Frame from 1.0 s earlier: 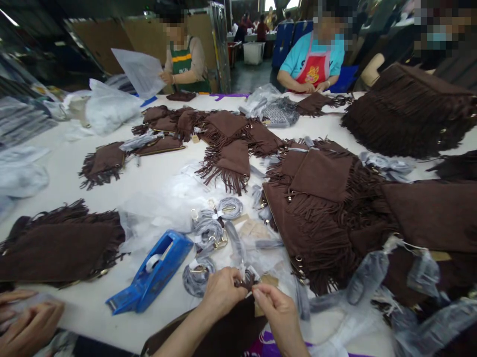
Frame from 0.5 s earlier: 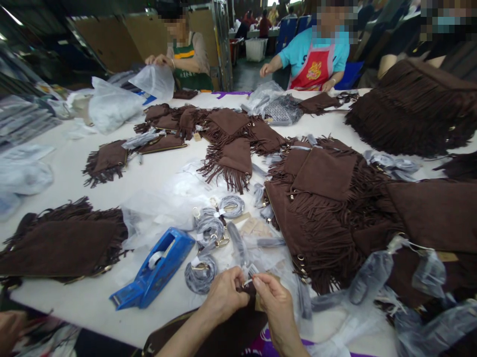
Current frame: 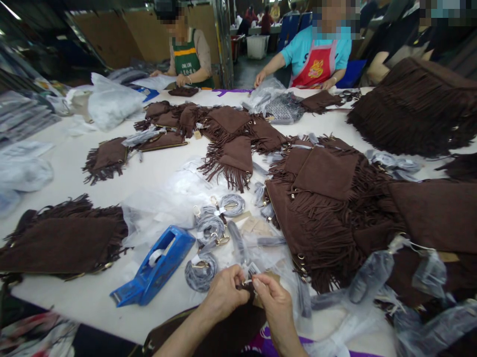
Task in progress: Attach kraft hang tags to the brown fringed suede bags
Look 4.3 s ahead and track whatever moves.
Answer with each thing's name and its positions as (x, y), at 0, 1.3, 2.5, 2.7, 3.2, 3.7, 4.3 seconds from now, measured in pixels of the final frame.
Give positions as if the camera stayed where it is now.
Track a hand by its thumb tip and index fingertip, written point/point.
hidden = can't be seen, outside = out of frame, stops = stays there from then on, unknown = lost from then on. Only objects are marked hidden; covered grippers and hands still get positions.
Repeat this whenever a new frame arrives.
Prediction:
left hand: (243, 295)/(242, 287) (240, 287)/(240, 288) (225, 266)/(224, 270) (225, 269)/(225, 271) (235, 270)/(234, 276) (235, 272)/(234, 278) (234, 273)/(236, 272)
right hand: (255, 281)/(251, 281) (248, 289)/(245, 292) (239, 273)/(236, 281) (240, 274)/(240, 281) (241, 272)/(241, 281) (243, 271)/(243, 277) (258, 288)/(254, 279)

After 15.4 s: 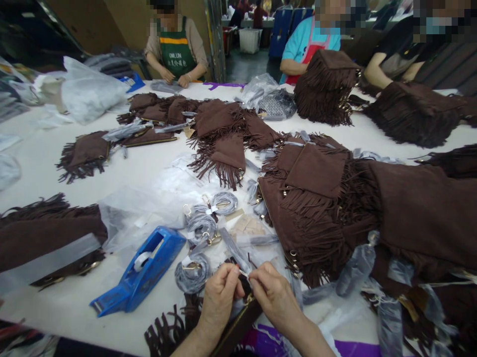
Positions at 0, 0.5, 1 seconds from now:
left hand: (237, 268)/(239, 284) (250, 278)/(250, 283) (248, 279)/(250, 281)
right hand: (254, 280)/(248, 286) (256, 278)/(252, 286) (268, 277)/(261, 281)

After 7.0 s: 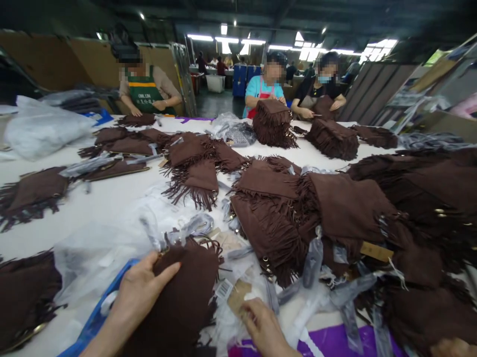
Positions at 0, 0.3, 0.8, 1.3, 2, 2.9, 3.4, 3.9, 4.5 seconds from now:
brown fringed suede bag: hidden (202, 332) (190, 337) (176, 343) (176, 343) (176, 343) (187, 341) (195, 344) outside
kraft hang tag with string: (238, 296) (242, 295) (253, 289) (256, 281) (236, 294) (239, 301) (230, 290) (240, 285) (241, 287)
right hand: (244, 321)/(240, 317) (248, 310)/(246, 299) (254, 285)/(261, 296) (256, 277)/(262, 291) unknown

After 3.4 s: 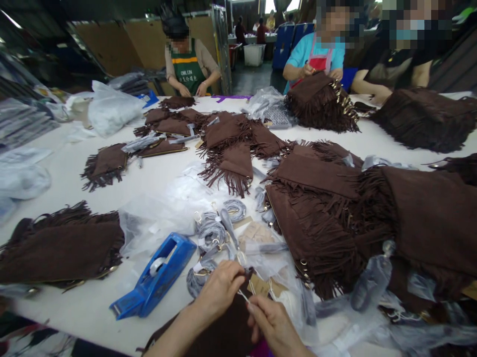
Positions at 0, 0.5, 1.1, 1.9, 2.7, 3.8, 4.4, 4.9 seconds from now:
brown fringed suede bag: (218, 325) (224, 327) (219, 353) outside outside outside outside outside
kraft hang tag with string: (261, 287) (272, 285) (275, 289) (274, 290) stops
left hand: (241, 283)/(244, 282) (240, 284)/(237, 283) (244, 301)/(237, 316) (248, 304)/(241, 312) (250, 308)/(245, 313) (251, 309)/(248, 316) (247, 334)/(252, 319) (252, 328)/(250, 324)
right hand: (247, 302)/(245, 318) (254, 288)/(255, 304) (248, 292)/(251, 308) (265, 324)/(258, 334) (273, 329)/(261, 325) (274, 332)/(266, 341) (276, 339)/(267, 350) (276, 344)/(264, 351)

